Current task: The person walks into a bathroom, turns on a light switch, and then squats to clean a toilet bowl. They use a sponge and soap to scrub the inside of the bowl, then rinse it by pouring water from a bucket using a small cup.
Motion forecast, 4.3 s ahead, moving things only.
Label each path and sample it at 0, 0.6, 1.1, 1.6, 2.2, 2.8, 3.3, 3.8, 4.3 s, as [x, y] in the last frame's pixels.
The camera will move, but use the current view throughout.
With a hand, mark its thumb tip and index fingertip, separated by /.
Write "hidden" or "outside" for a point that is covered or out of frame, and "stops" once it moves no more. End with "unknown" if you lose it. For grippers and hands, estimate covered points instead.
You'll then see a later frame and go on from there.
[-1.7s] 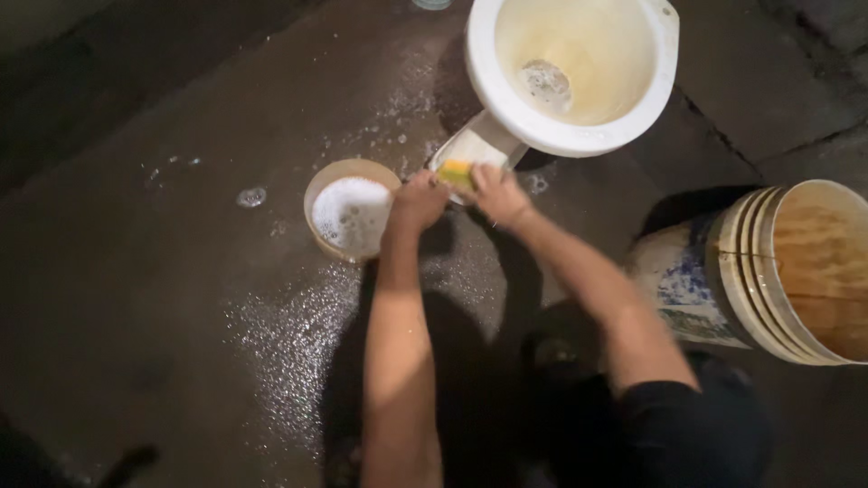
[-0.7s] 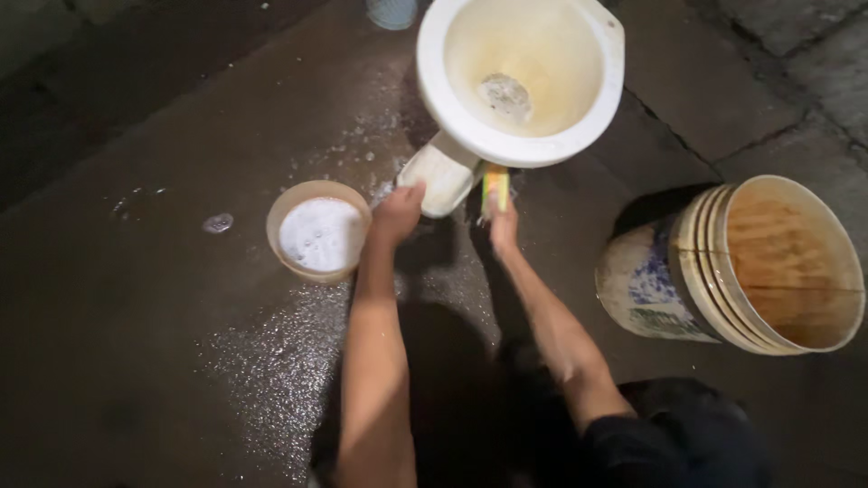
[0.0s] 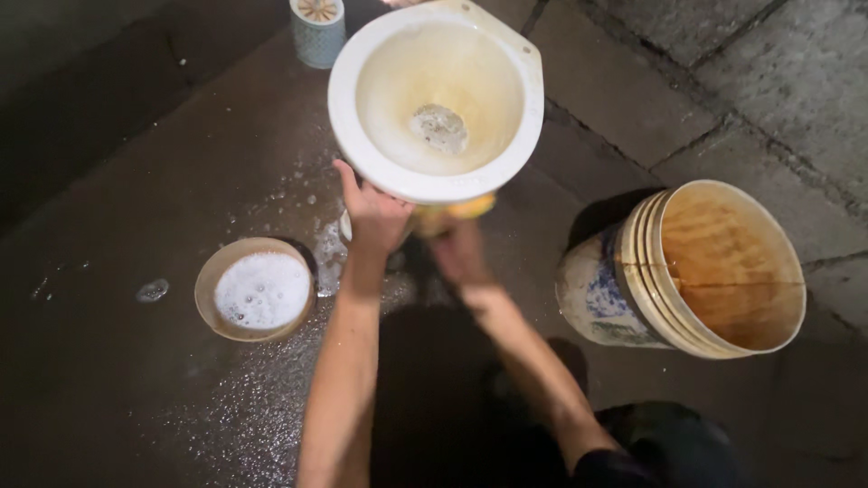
yellow and orange scrub brush: [458, 210] [435, 209] [432, 213] [414, 214] [416, 214] [502, 229] hidden hidden hidden
left hand: [352, 168]/[381, 154] [360, 176]/[376, 169] [398, 196]/[402, 190] [350, 168]/[365, 149] [341, 174]/[356, 154] [484, 227]/[482, 225] [497, 179]/[502, 169] [500, 161]/[487, 161] [493, 148]/[481, 158]
right hand: [458, 205]/[448, 192] [427, 204]/[416, 183] [394, 228]/[388, 216] [510, 152]/[505, 142] [529, 180]/[535, 168] [491, 234]/[493, 226] [419, 198]/[406, 192] [416, 198]/[399, 187] [447, 180]/[423, 170]

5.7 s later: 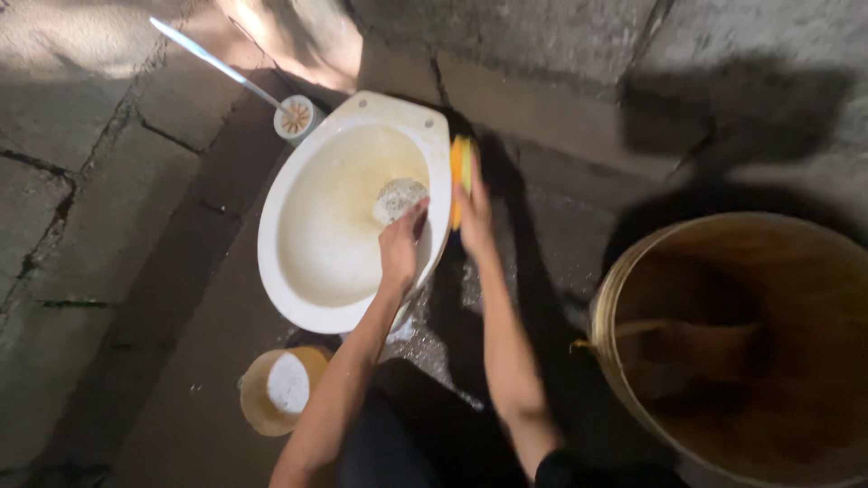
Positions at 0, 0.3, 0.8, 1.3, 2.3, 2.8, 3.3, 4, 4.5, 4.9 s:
yellow and orange scrub brush: [461, 176] [437, 239] [422, 92] [455, 134] [470, 163] [426, 158] [353, 79] [381, 91] [399, 95] [298, 159]
left hand: [407, 208]/[425, 198] [411, 219]/[424, 204] [441, 223]/[427, 192] [456, 194]/[429, 161] [466, 183]/[428, 147] [433, 161]/[413, 142] [359, 96]/[343, 53] [364, 84]/[382, 103] [370, 96]/[394, 100] [323, 146]/[346, 138]
right hand: [457, 182]/[469, 152] [425, 269]/[434, 233] [423, 125]/[412, 86] [463, 123]/[442, 131] [480, 175]/[464, 176] [449, 153]/[443, 145] [426, 134]/[435, 103] [427, 124]/[431, 106] stops

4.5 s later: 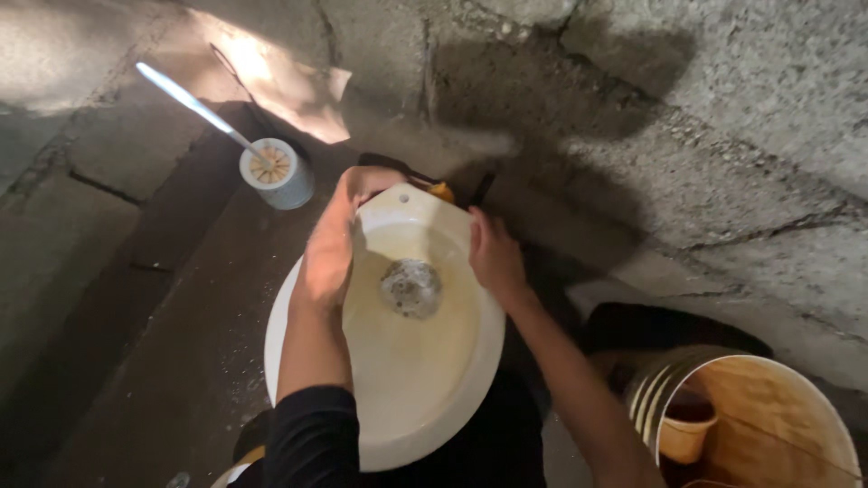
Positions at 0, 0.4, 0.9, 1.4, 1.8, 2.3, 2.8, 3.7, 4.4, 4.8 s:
yellow and orange scrub brush: [438, 191] [309, 245] [334, 220] [277, 344] [280, 444] outside [272, 471] [230, 449] [174, 426] [157, 415]
small tan basin of soapy water: [241, 473] [241, 473] [241, 473] [241, 473] [241, 473] [241, 473] [268, 487] [219, 464] [180, 441] [99, 412]
left hand: [410, 191]/[426, 191] [345, 236]/[365, 222] [329, 234]/[336, 220] [276, 354]/[266, 335] [270, 446]/[248, 430] outside outside outside/[198, 485] [144, 432]/[150, 432] [158, 347]/[164, 345]
right hand: [473, 226]/[474, 209] [473, 228]/[471, 211] [475, 223]/[473, 209] [476, 212]/[473, 206] [455, 232]/[452, 205] outside [253, 477]/[250, 456] [239, 467]/[233, 429] [178, 435]/[173, 403] [144, 430]/[139, 401]

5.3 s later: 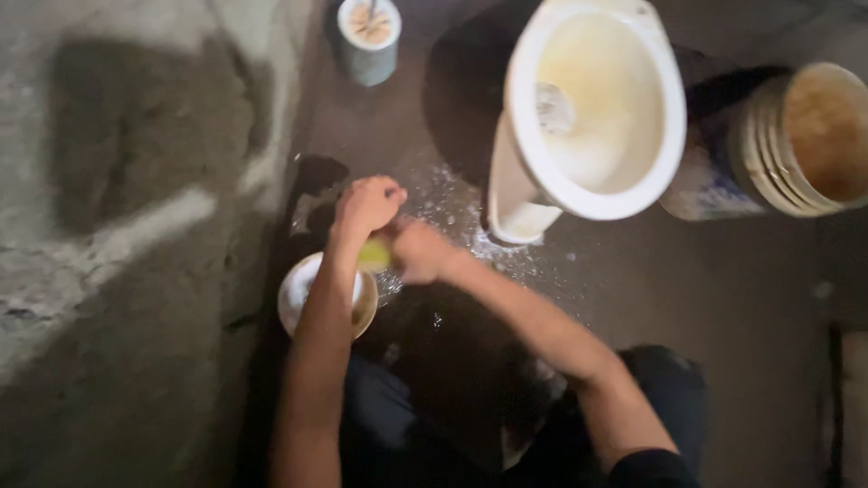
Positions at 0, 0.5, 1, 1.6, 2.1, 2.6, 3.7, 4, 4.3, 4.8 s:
yellow and orange scrub brush: [376, 253] [534, 147] [528, 143] [550, 145] [517, 84] [510, 95] [641, 18] [668, 66] [661, 126] [521, 108]
left hand: [400, 195]/[392, 187] [507, 128]/[500, 120] [463, 121]/[498, 125] [507, 84]/[484, 70] [522, 71]/[498, 59] [522, 69]/[500, 60] [530, 71]/[515, 25] [522, 83]/[521, 28] [518, 111]/[522, 44] [524, 111]/[520, 58]
right hand: [395, 271]/[377, 241] [519, 180]/[519, 139] [530, 168]/[519, 136] [550, 142]/[536, 115] [513, 81]/[534, 70] [501, 84]/[528, 69] [633, 56]/outside [656, 101]/[668, 48] [660, 154]/[651, 110] [507, 124]/[513, 98]

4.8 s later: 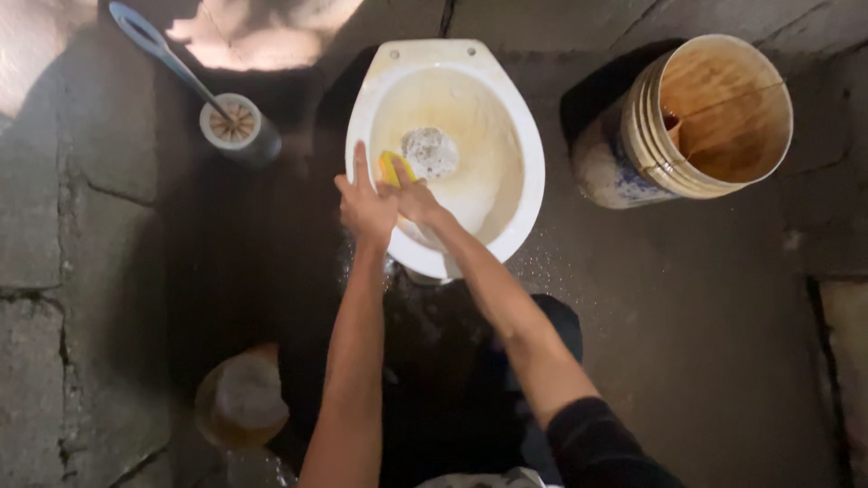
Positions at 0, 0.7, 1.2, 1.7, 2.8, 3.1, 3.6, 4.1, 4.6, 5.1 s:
yellow and orange scrub brush: [395, 172] [436, 189] [398, 196] [315, 182] [363, 164] [375, 187] [393, 220] [409, 249] [250, 317] [247, 341]
left hand: [383, 186]/[357, 143] [379, 185]/[352, 139] [379, 171]/[360, 142] [329, 168]/[296, 172] [351, 158]/[367, 143] [427, 238]/[422, 224] [414, 217]/[395, 203] [414, 257]/[397, 229] [290, 336]/[230, 319] [236, 395]/[216, 380]
right hand: [381, 194]/[387, 162] [435, 204]/[428, 189] [393, 195]/[393, 164] [335, 225]/[326, 177] [351, 139]/[382, 145] [349, 177]/[381, 170] [368, 232]/[387, 184] [368, 226]/[385, 175] [261, 344]/[258, 312] [278, 387]/[251, 368]

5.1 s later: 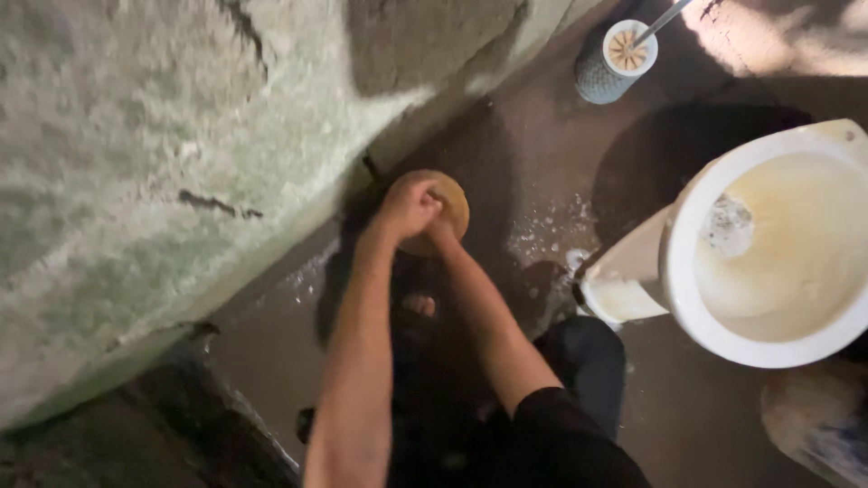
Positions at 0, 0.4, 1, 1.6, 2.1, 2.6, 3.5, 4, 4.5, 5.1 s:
yellow and orange scrub brush: [490, 184] [477, 193] [688, 244] [699, 235] [697, 248] [677, 245] [796, 231] outside outside [854, 304]
left hand: [438, 205]/[437, 182] [452, 142]/[447, 135] [676, 196]/[661, 181] [683, 221]/[731, 165] [688, 214]/[731, 167] [699, 207]/[734, 164] [703, 195]/[752, 142] [707, 187]/[761, 132] [711, 184]/[766, 130] [716, 177]/[769, 125]
right hand: [416, 233]/[418, 202] [482, 231]/[481, 178] [685, 256]/[700, 228] [688, 241]/[703, 226] [677, 255]/[698, 232] [671, 242]/[697, 218] [797, 257]/[778, 228] [863, 203]/outside [854, 152]/outside outside/[835, 296]

